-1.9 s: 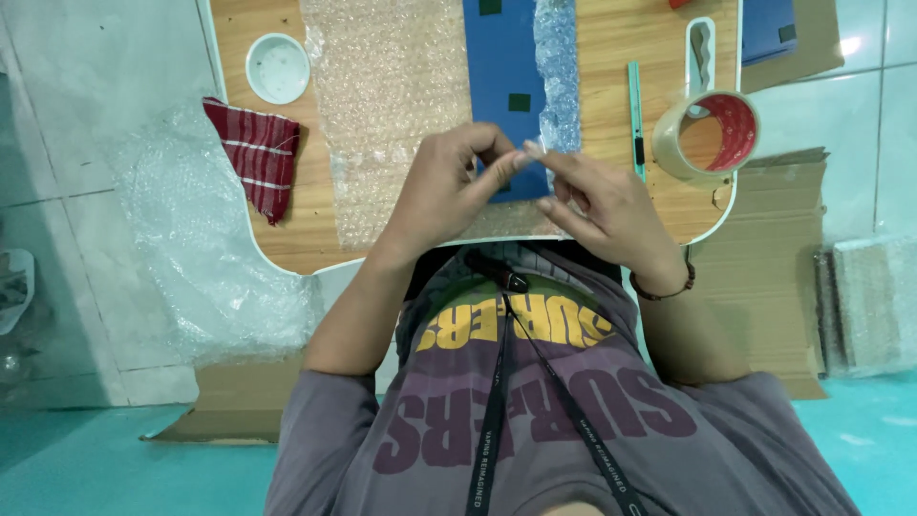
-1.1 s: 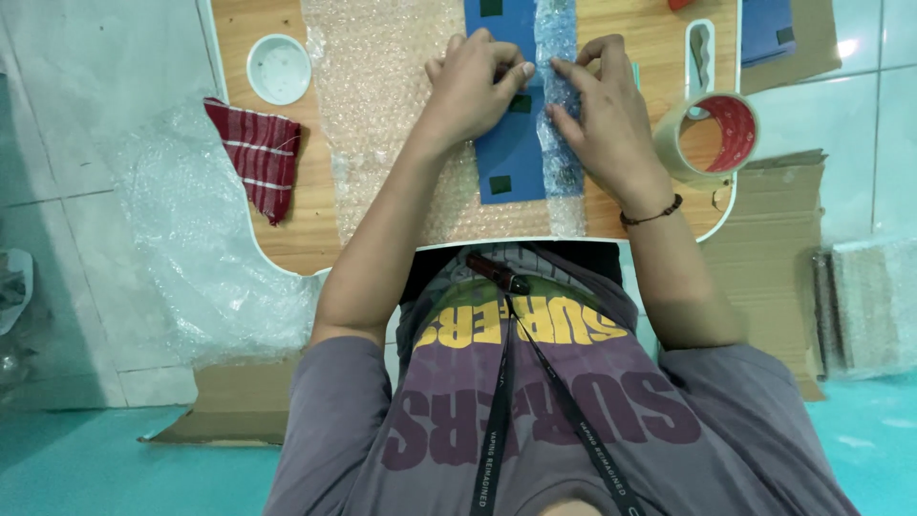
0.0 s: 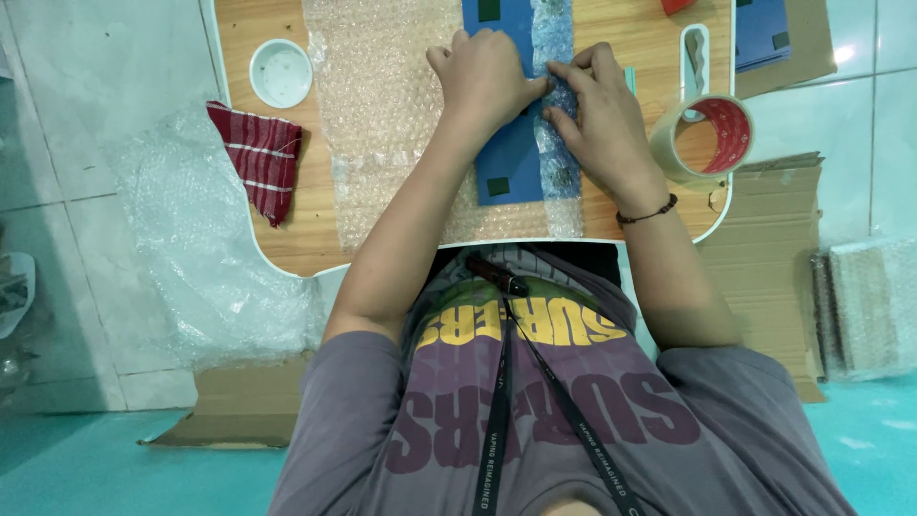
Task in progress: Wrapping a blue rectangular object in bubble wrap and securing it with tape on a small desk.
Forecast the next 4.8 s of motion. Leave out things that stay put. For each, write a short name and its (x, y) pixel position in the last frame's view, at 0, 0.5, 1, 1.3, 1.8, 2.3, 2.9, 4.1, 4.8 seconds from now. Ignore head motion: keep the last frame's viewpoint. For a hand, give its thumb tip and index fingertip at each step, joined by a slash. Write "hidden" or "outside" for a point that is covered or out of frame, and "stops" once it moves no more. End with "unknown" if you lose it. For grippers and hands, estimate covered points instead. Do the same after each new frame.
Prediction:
red tape dispenser: (678, 6) (678, 6) (678, 6) (678, 6) (678, 6) (678, 6) (678, 6) (678, 6) (453, 124)
left hand: (547, 78)/(509, 87) (549, 83)/(502, 88) (549, 83)/(499, 77) (537, 86)/(498, 72) (537, 90)/(493, 86) (540, 81)/(501, 55) (542, 84)/(499, 73) (505, 75)/(504, 85) (438, 203)/(392, 134)
right hand: (545, 108)/(552, 60) (543, 108)/(551, 63) (544, 108)/(553, 62) (545, 108)/(553, 63) (544, 109)/(551, 64) (546, 110)/(551, 65) (545, 108)/(551, 66) (635, 29)/outside (497, 132)/(484, 67)

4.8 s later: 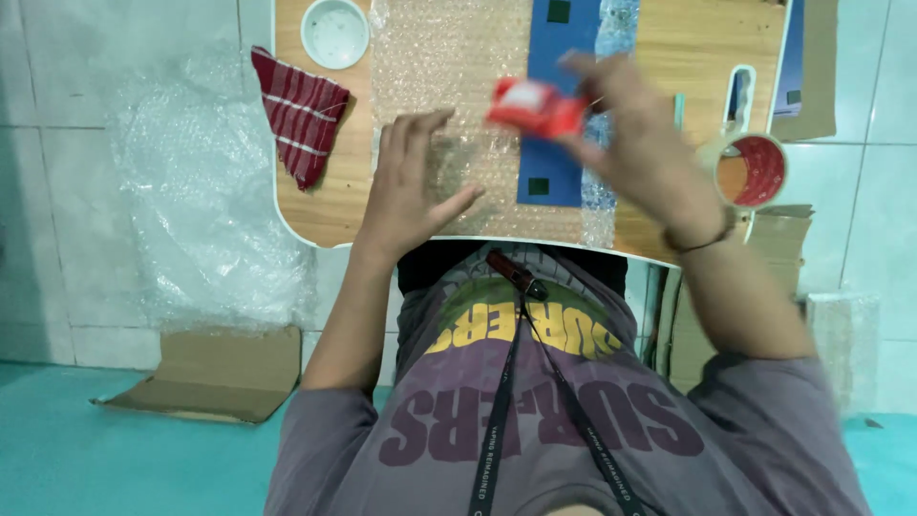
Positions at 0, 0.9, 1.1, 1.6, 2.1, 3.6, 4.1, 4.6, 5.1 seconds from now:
red tape dispenser: (536, 110) (455, 158) (457, 157) (460, 154) (459, 155) (459, 153) (576, 103) hidden hidden
small piece of clear tape: hidden hidden hidden hidden hidden (509, 152) (534, 160) (561, 169) (591, 178)
left hand: (480, 190)/(451, 113) (445, 177)/(442, 139) (442, 176)/(443, 138) (447, 174)/(443, 138) (444, 176)/(441, 136) (442, 175)/(443, 136) (495, 165)/(468, 81) (483, 181)/(477, 129) (587, 223)/(592, 159)
right hand: (557, 130)/(564, 61) (463, 145)/(496, 153) (472, 155)/(500, 158) (497, 151)/(522, 155) (501, 157)/(515, 160) (514, 158)/(520, 154) (593, 132)/(636, 70) (716, 87)/(752, 49) (645, 259)/(579, 180)

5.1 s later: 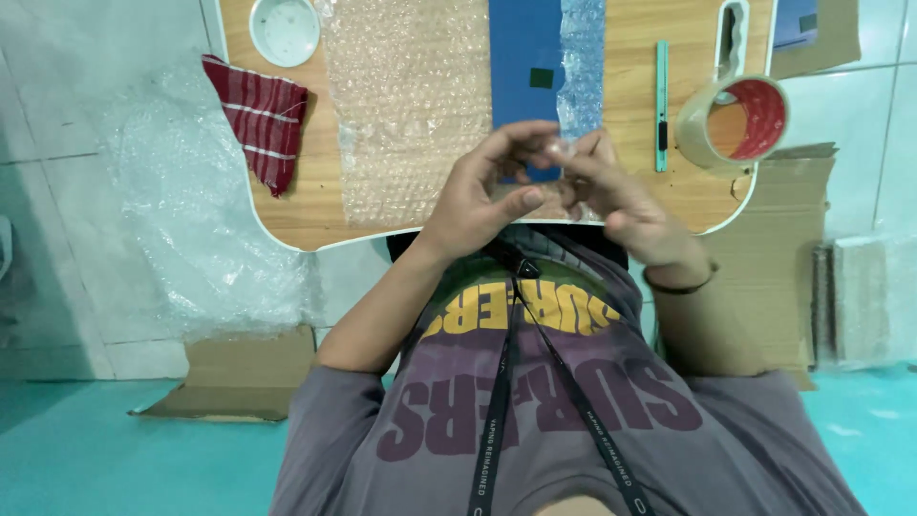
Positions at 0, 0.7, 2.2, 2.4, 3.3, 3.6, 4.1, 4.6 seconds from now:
left hand: (551, 199)/(553, 127) (539, 155)/(533, 171) (550, 134)/(537, 145) (554, 131)/(530, 148) (554, 129)/(512, 104) (523, 133)/(496, 125) (547, 177)/(548, 135) (544, 178)/(542, 124)
right hand: (619, 230)/(547, 149) (596, 164)/(595, 145) (559, 156)/(572, 128) (562, 157)/(567, 135) (561, 158)/(570, 138) (559, 161)/(567, 137) (571, 156)/(565, 133) (572, 163)/(567, 132)

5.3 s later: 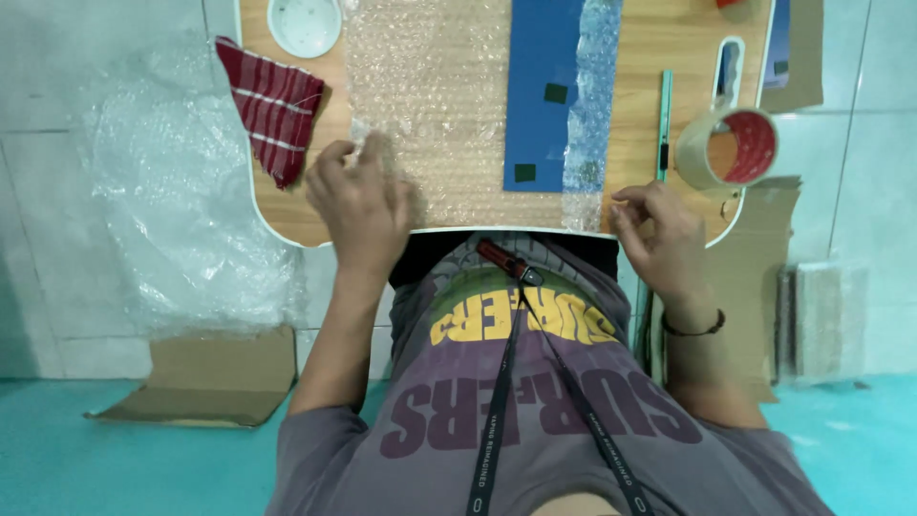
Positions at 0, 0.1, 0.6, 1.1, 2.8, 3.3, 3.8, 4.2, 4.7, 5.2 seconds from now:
blue rectangular board: (560, 80) (560, 80) (560, 80) (560, 80) (561, 88) (509, 116) (512, 112) (512, 114) (517, 113) (519, 122)
bubble wrap sheet: (479, 79) (479, 79) (477, 77) (470, 82) (576, 87) (513, 96) stops
left hand: (401, 179)/(378, 136) (387, 175)/(361, 133) (379, 127)/(345, 119) (354, 85)/(346, 108) unknown
right hand: (611, 207)/(613, 199) (611, 212)/(614, 204) (574, 126)/(576, 111) (490, 50)/(478, 17) (650, 160)/(701, 108) (633, 90)/(673, 22) (625, 99)/(700, 36) (648, 90)/(699, 36) (648, 79)/(691, 13) (650, 58)/outside

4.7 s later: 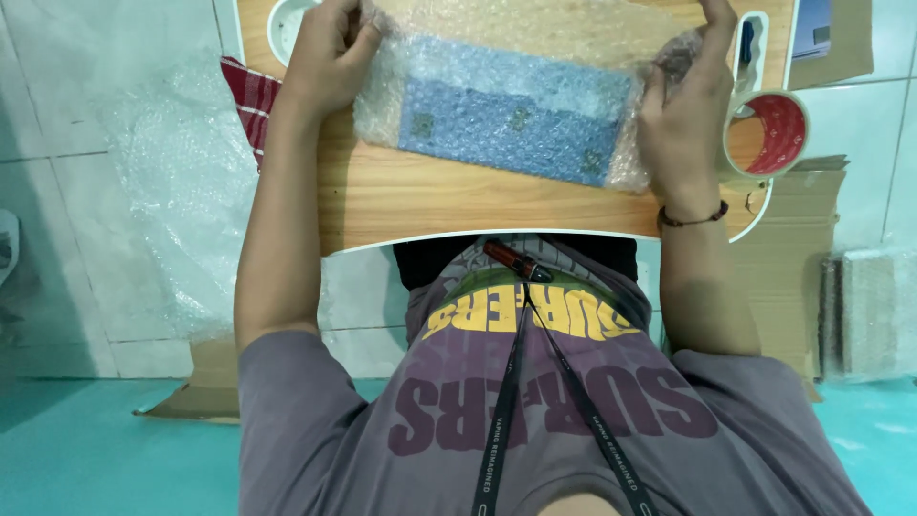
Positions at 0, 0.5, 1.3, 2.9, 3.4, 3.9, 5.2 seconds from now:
left hand: (379, 17)/(360, 36) (384, 52)/(380, 27) (376, 41)/(367, 37) (388, 38)/(368, 37) (391, 22)/(368, 14) (393, 12)/outside (377, 166)/(361, 134)
right hand: (658, 65)/outside (662, 41)/outside (674, 48)/outside (636, 36)/outside unknown

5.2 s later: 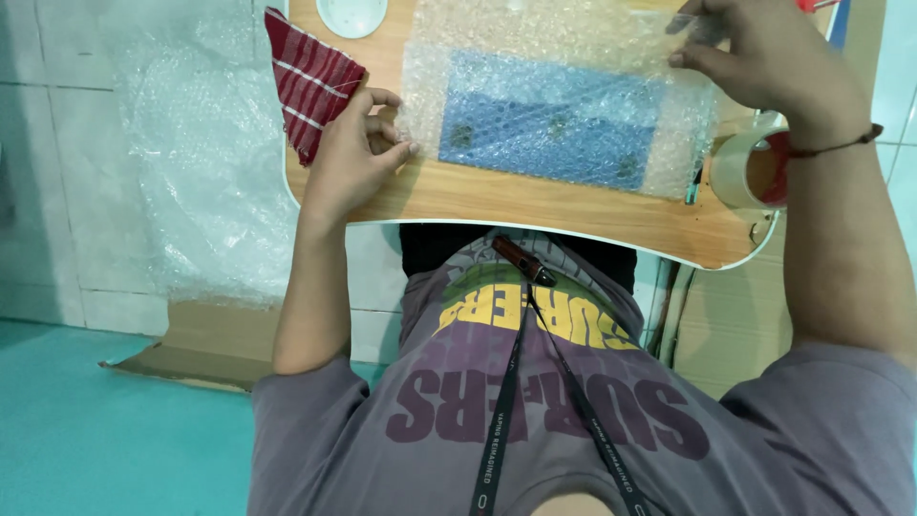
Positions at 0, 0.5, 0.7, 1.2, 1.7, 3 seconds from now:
blue rectangular board: (550, 120) (547, 120) (543, 119) stops
bubble wrap sheet: (555, 93) (550, 96) (548, 94) (536, 92) (539, 94) (545, 92)
left hand: (410, 145)/(400, 110) (411, 142)/(393, 113) (412, 132)/(395, 110) (388, 125)/(370, 92) (380, 120)/(368, 97) (482, 87)/(483, 62)
right hand: (678, 56)/(687, 32) (667, 56)/(661, 23) (656, 65)/(656, 22) (661, 55)/(648, 20) (668, 49)/(682, 21) (581, 162)/(568, 129)

